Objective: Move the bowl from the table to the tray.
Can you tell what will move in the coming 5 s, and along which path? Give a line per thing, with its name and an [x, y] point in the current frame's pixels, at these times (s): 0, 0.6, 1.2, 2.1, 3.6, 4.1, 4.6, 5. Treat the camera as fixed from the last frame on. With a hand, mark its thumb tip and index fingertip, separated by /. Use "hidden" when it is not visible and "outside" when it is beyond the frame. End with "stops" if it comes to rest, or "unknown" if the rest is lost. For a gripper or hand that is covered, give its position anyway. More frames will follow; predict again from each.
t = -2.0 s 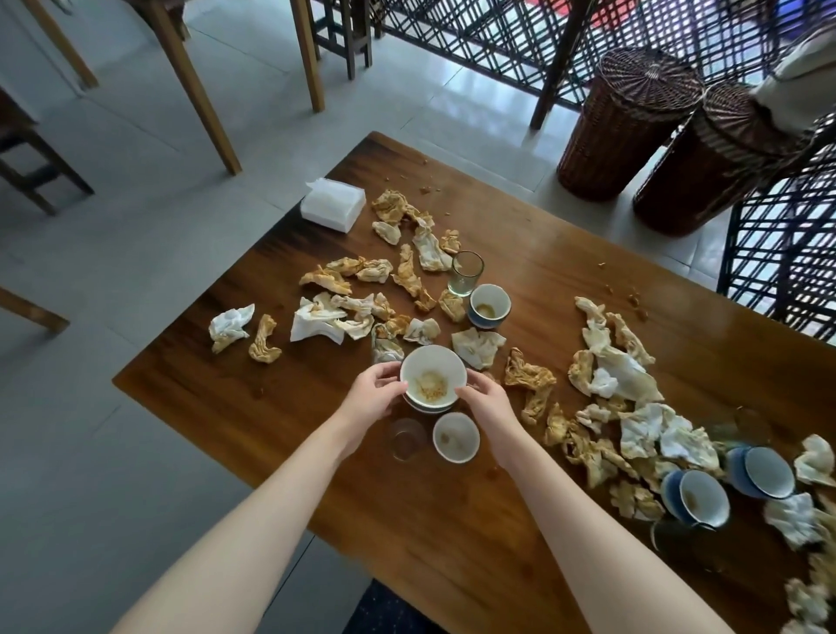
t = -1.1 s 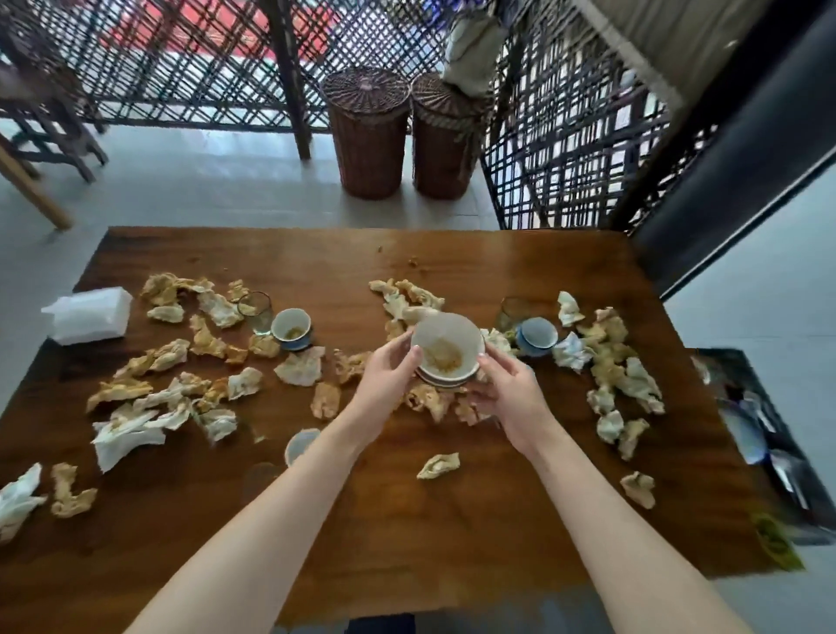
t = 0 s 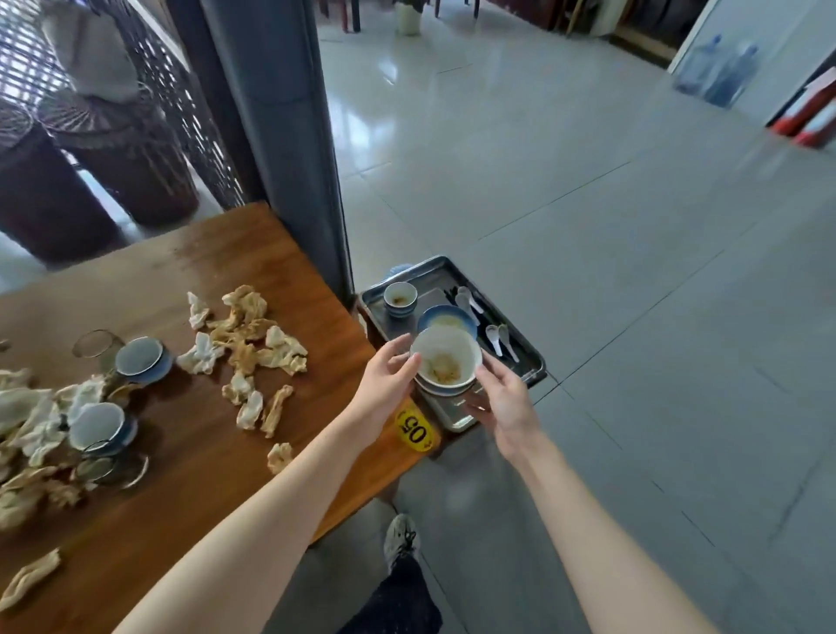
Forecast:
stack of blue and white bowls: [445, 359] [483, 287] [452, 276] [437, 283] stops
dark green drinking glass: [115, 471] [115, 471] [115, 471] [115, 471] [115, 471] [115, 471] [115, 471] [91, 482]
left hand: [420, 353]/[415, 335] [469, 269]/[469, 256] [443, 267]/[440, 256] [429, 288]/[419, 277] [272, 592]/[233, 571] outside/[80, 632] outside outside
right hand: [473, 368]/[467, 351] [506, 285]/[499, 277] [468, 267]/[464, 266] [454, 278]/[451, 273] [337, 430]/[313, 414] [200, 465]/[184, 447] [120, 475]/[113, 433] [67, 517]/[73, 466]

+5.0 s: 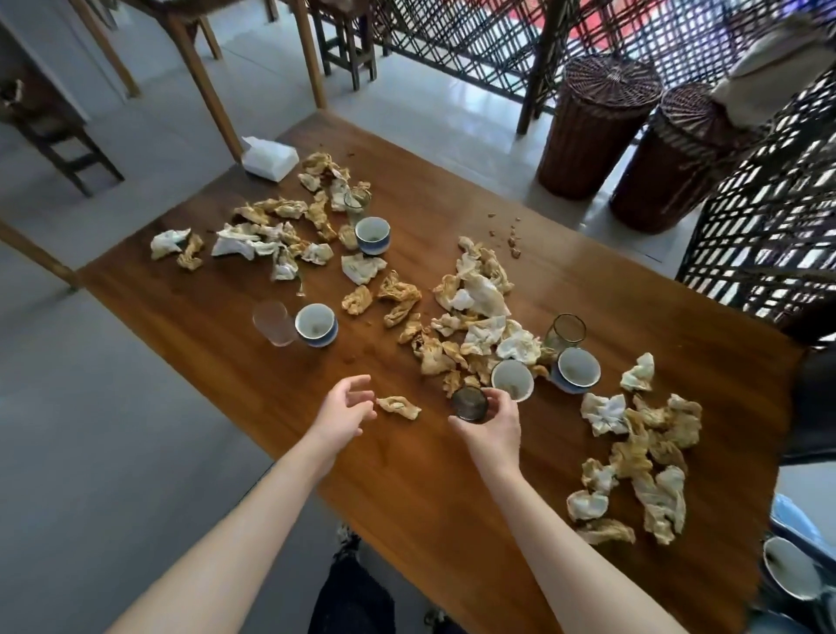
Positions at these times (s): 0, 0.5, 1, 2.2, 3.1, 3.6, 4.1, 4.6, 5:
dark green drinking glass: [469, 404] [368, 322] [380, 308] outside outside outside outside outside outside
clear drinking glass: [274, 323] [274, 323] [278, 315] [604, 604] outside outside outside outside outside
left hand: [366, 399]/[368, 376] [258, 347]/[252, 331] [287, 330]/[277, 303] outside/[633, 608] outside outside outside outside outside
right hand: [448, 417]/[479, 390] [336, 327]/[371, 304] [350, 311]/[385, 290] outside outside outside outside outside outside

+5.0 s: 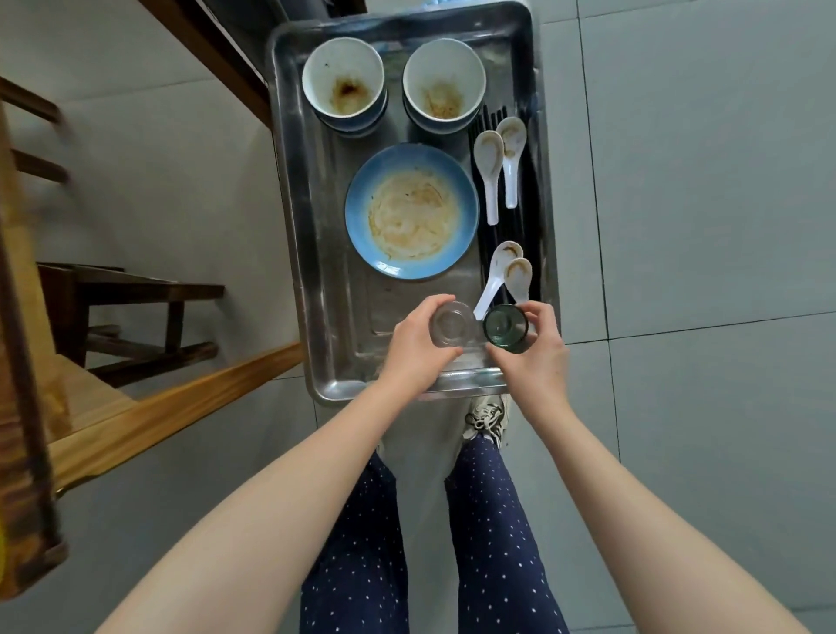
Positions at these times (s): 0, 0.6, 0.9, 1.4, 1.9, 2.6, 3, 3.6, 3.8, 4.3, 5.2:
dark green drinking glass: [506, 327] [513, 308] stops
clear drinking glass: [453, 325] [467, 300] stops
left hand: [464, 351]/[455, 300] [480, 330]/[459, 272] [458, 351]/[433, 288] [306, 388]/[250, 303] unknown
right hand: [484, 344]/[513, 311] [495, 332]/[517, 288] [521, 346]/[540, 292] [573, 348]/[579, 264] unknown

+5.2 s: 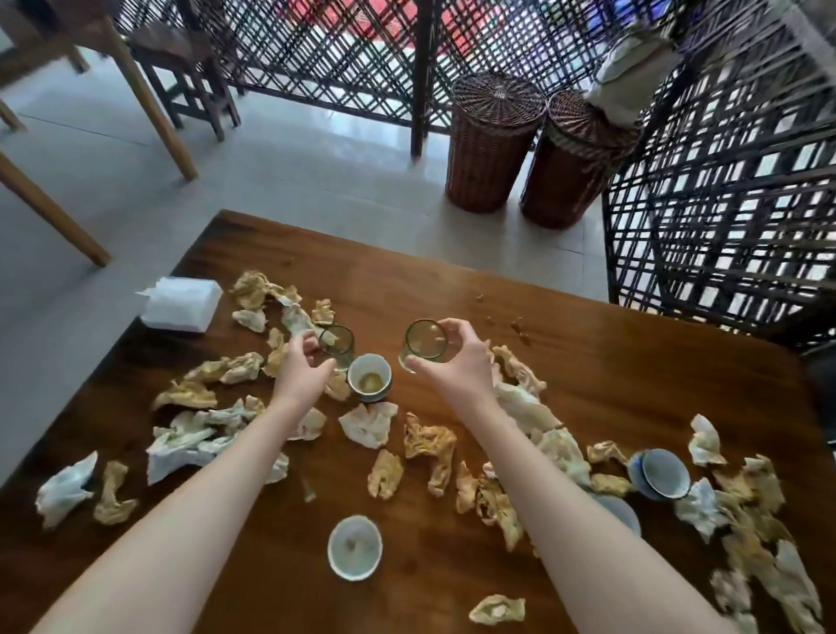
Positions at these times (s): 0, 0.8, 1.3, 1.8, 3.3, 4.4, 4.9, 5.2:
green-tinted drinking glass: [425, 342] [549, 402] outside outside outside outside stops
green-tinted drinking glass: [336, 345] [393, 330] outside outside outside outside stops
left hand: [335, 357]/[316, 332] [413, 344]/[385, 309] outside/[748, 602] outside outside outside outside outside
right hand: [403, 360]/[434, 326] [519, 413]/[561, 384] outside outside outside outside outside outside

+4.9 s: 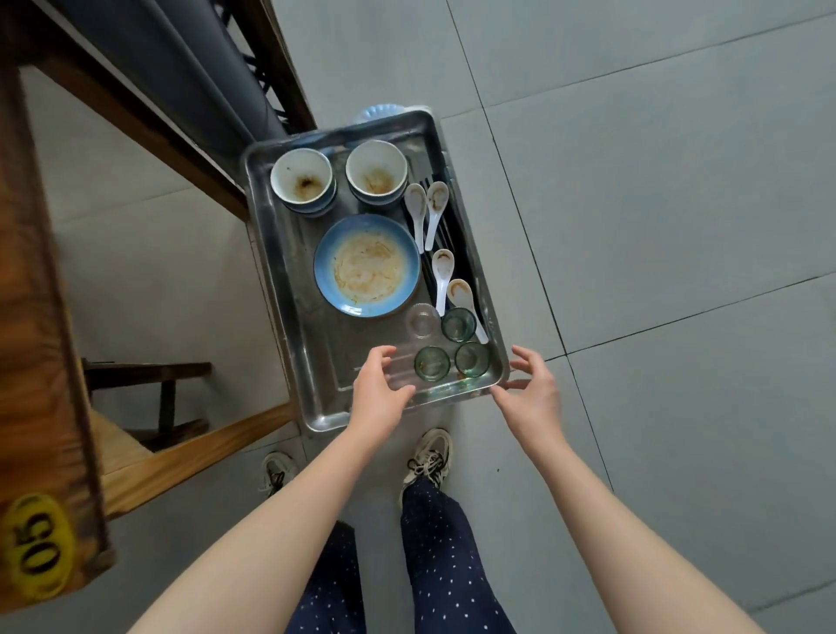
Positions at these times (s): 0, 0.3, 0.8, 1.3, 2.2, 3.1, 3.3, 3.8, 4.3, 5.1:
left hand: [414, 387]/[396, 350] [349, 391]/[331, 346] outside outside outside outside outside outside outside outside
right hand: [487, 386]/[505, 348] [502, 382]/[515, 337] [216, 461]/[197, 390] outside outside outside outside outside outside outside

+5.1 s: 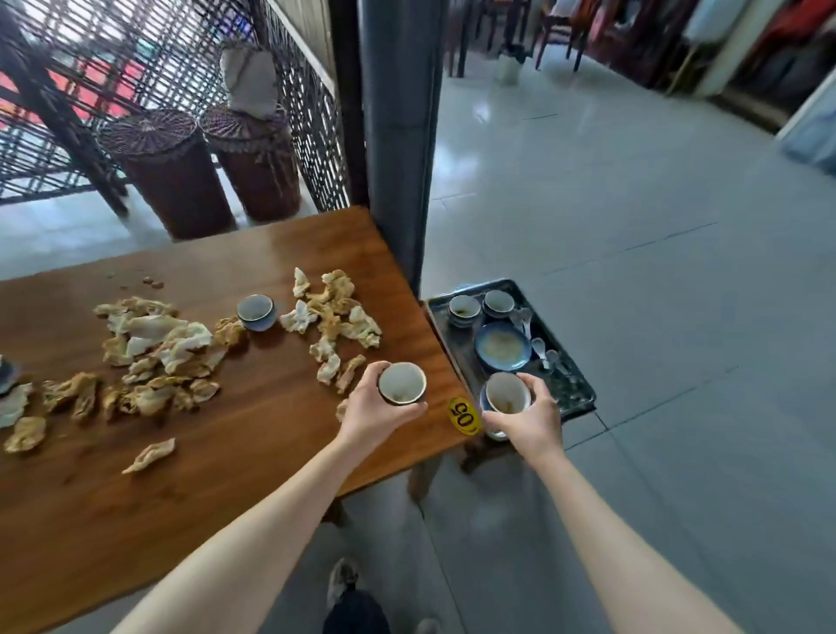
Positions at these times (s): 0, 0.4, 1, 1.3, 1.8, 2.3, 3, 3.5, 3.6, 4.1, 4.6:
small blue and white cup: [506, 395] [574, 387] [602, 324] [583, 337] [541, 363] [517, 386] [523, 379] [523, 379] [523, 379] [523, 379] hidden
small blue and white cup: [401, 384] [488, 355] [511, 303] [511, 322] [498, 366] [492, 388] [500, 385] [500, 385] [500, 385] hidden hidden
left hand: [427, 405]/[397, 370] [509, 376]/[485, 343] [530, 318]/[507, 294] [530, 336]/[507, 314] [518, 374]/[491, 359] [499, 399]/[481, 377] [509, 384]/[488, 361] [491, 341]/[472, 323] [479, 333]/[461, 316] [336, 398]/[306, 376] [236, 431]/[208, 410]
right hand: [480, 416]/[512, 377] [551, 401]/[582, 373] [581, 334]/[610, 316] [568, 348]/[588, 329] [536, 377]/[538, 352] [519, 398]/[516, 375] [541, 379]/[536, 357] [564, 331]/[554, 312] [555, 324]/[545, 305] [449, 359]/[436, 333] [369, 358]/[355, 332]

